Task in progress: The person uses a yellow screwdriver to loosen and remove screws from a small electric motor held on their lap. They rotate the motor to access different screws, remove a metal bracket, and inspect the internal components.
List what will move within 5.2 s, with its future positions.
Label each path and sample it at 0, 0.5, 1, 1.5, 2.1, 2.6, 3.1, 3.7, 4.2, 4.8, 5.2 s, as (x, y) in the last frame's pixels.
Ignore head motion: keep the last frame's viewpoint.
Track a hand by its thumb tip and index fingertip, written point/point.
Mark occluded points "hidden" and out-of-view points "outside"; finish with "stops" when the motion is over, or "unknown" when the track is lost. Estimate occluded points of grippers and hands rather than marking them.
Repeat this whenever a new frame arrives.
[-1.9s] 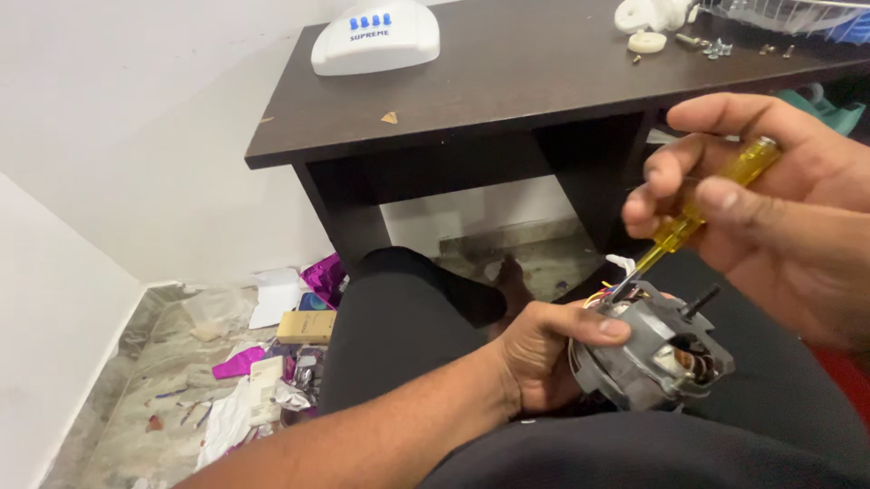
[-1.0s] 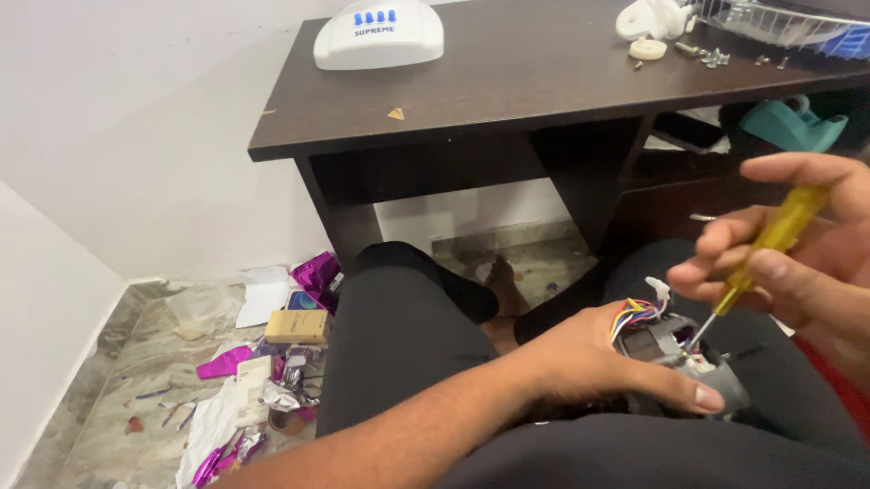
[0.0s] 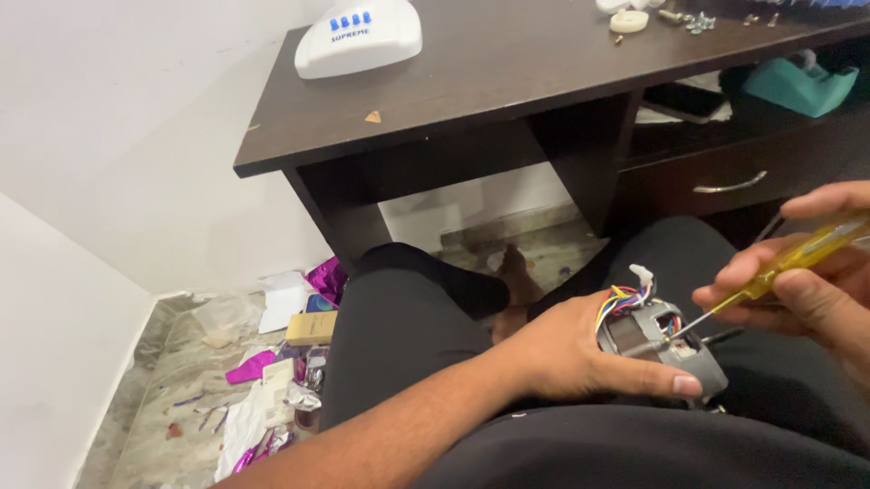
small gray electric motor with wires: (658, 348) (692, 361) (708, 373) (715, 374) (704, 370) (726, 375) (731, 366) (702, 354) (698, 364) (705, 358) (714, 369)
yellow screwdriver: (772, 277) (826, 341) (819, 400) (822, 404) (815, 429) (829, 410) (832, 411) (819, 387) (826, 406) (822, 393) (836, 385)
left hand: (685, 395)/(665, 366) (724, 419)/(670, 325) (734, 435)/(690, 333) (734, 433)/(700, 323) (719, 423)/(714, 313) (753, 447)/(775, 339) (764, 440)/(761, 310) (729, 422)/(700, 289) (673, 417)/(733, 298) (729, 420)/(726, 289) (749, 432)/(717, 306)
right hand: (778, 267)/(773, 214) (832, 348)/(815, 317) (801, 399)/(778, 389) (800, 398)/(781, 394) (791, 433)/(767, 443) (803, 419)/(772, 395) (816, 404)/(796, 408) (800, 386)/(791, 404) (826, 418)/(815, 388) (808, 407)/(773, 389) (824, 401)/(789, 385)

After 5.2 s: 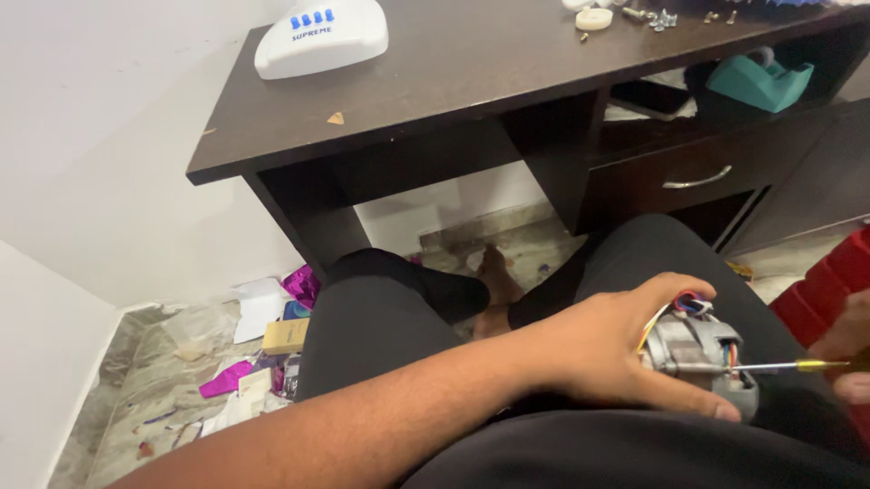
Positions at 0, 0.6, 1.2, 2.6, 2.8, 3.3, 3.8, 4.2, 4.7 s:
small gray electric motor with wires: (693, 359) (726, 364) (720, 355) (745, 367) (723, 349) (692, 353) (684, 350) (671, 342) (667, 343)
yellow screwdriver: (824, 364) (843, 407) (828, 407) (796, 414) (835, 406) (818, 393) (816, 383) (823, 363) (825, 361)
left hand: (727, 422)/(697, 293) (763, 432)/(741, 294) (760, 421)/(727, 291) (765, 437)/(786, 302) (736, 415)/(740, 296) (714, 414)/(723, 292) (703, 411)/(715, 288) (702, 409)/(700, 282) (700, 408)/(696, 282)
right hand: (812, 380)/(778, 366) (822, 393)/(782, 384) (805, 356)/(787, 401) (775, 397)/(765, 398) (789, 407)/(787, 429) (807, 378)/(766, 375) (819, 393)/(797, 368) (804, 376)/(786, 351) (790, 368)/(785, 349)

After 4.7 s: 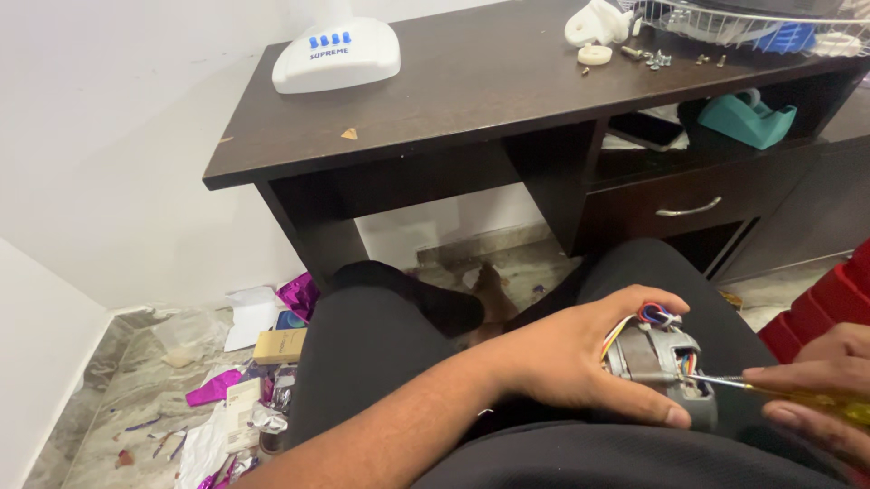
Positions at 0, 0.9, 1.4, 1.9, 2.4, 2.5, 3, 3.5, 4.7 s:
small gray electric motor with wires: (652, 367) (668, 380) (664, 377) (670, 385) (669, 382) (673, 381) (669, 378) stops
yellow screwdriver: (794, 394) (796, 404) (782, 409) (788, 412) (790, 416) (795, 411) (784, 440) (782, 411) (773, 436)
left hand: (684, 429)/(679, 311) (699, 446)/(698, 319) (682, 434)/(689, 322) (695, 443)/(692, 327) (692, 443)/(692, 326) (700, 442)/(694, 322) (687, 432)/(698, 326) (695, 431)/(696, 324) (689, 429)/(691, 329)
right hand: (762, 400)/(758, 381) (781, 413)/(768, 392) (758, 403)/(744, 409) (768, 432)/(773, 411) (799, 433)/(799, 421) (801, 422)/(812, 406) (763, 416)/(753, 422) (768, 415)/(767, 408) (778, 431)/(764, 440)

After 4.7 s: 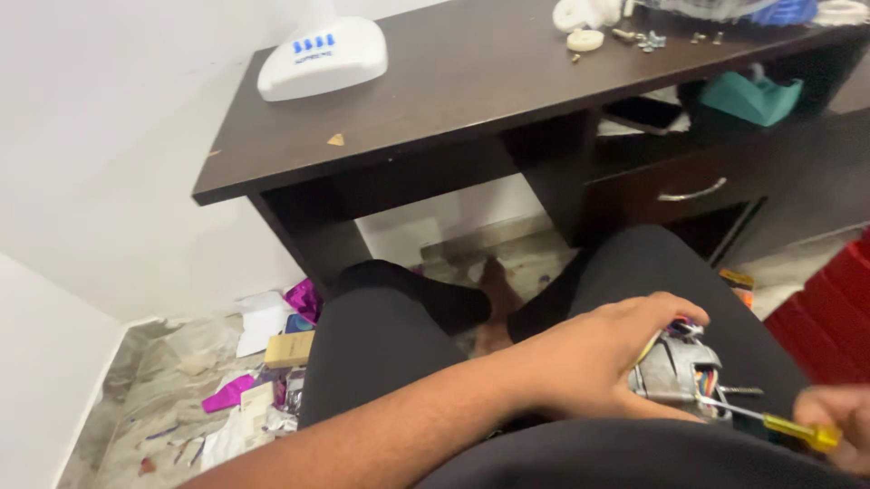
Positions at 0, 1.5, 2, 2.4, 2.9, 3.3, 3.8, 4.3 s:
small gray electric motor with wires: (673, 372) (684, 374) (703, 384) (697, 385) (696, 378) (695, 380) (682, 379) (601, 341)
yellow screwdriver: (795, 429) (807, 410) (814, 444) (810, 407) (813, 427) (811, 430) (799, 418) (767, 303)
left hand: (694, 431)/(696, 327) (708, 438)/(704, 318) (728, 449)/(729, 329) (728, 453)/(709, 322) (733, 449)/(709, 319) (729, 450)/(705, 321) (715, 448)/(699, 321) (620, 339)/(599, 274)
right hand: (800, 424)/(785, 433) (810, 417)/(818, 398) (787, 447)/(780, 448) (802, 403)/(782, 394) (805, 424)/(785, 437) (791, 426)/(774, 436) (786, 427)/(769, 415) (743, 305)/(727, 288)

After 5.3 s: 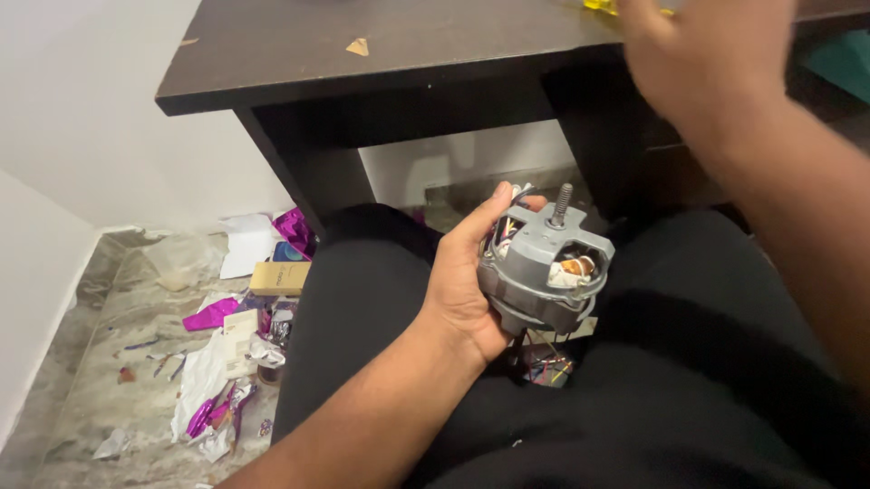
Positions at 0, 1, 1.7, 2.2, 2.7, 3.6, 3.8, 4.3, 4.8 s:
small gray electric motor with wires: (544, 266) (544, 283) (573, 294) (593, 285) (580, 292) (499, 256) (472, 224) (486, 233) (535, 261)
yellow screwdriver: (609, 5) (632, 84) (632, 84) (632, 84) (632, 84) (632, 84) (632, 84) (632, 84) (734, 150)
left hand: (501, 183)/(536, 204) (482, 210)/(527, 223) (504, 210)/(546, 209) (538, 244)/(527, 234) (529, 236)/(594, 282) (454, 225)/(519, 244) (419, 196)/(498, 216) (439, 205)/(511, 222) (493, 215)/(570, 261)
right hand: outside/(647, 4) (569, 300)/(538, 323) (597, 315)/(552, 312) (598, 314)/(581, 262) (609, 310)/(574, 298) (665, 311)/(715, 255) (709, 331)/(753, 331) outside (780, 127)/(781, 117)

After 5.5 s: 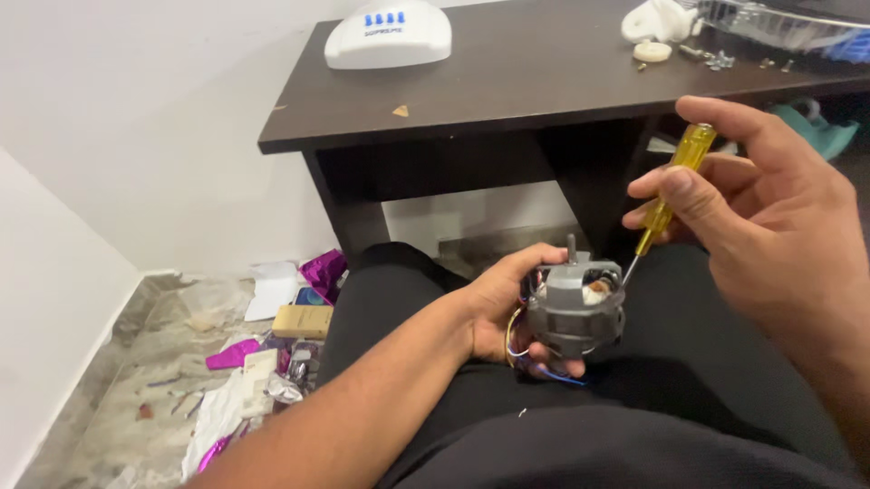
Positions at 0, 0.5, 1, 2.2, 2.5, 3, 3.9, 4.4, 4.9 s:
small gray electric motor with wires: (574, 307) (593, 355) (595, 354) (608, 366) (610, 365) (619, 365) (589, 333) (592, 335) (599, 340)
yellow screwdriver: (665, 208) (688, 294) (678, 294) (729, 350) (735, 364) (729, 371) (717, 385) stops
left hand: (557, 252)/(596, 309) (601, 296)/(595, 368) (608, 298)/(599, 367) (625, 314)/(616, 370) (626, 314)/(611, 369) (641, 316)/(631, 356) (607, 307)/(601, 337) (620, 322)/(603, 337) (623, 339)/(588, 350)
right hand: (673, 177)/(687, 117) (693, 272)/(707, 196) (676, 282)/(691, 209) (722, 345)/(738, 319) (755, 331)/(767, 347) (742, 412)/(758, 416) (712, 389)/(720, 380) (719, 391)/(718, 390) (716, 376)/(736, 394)

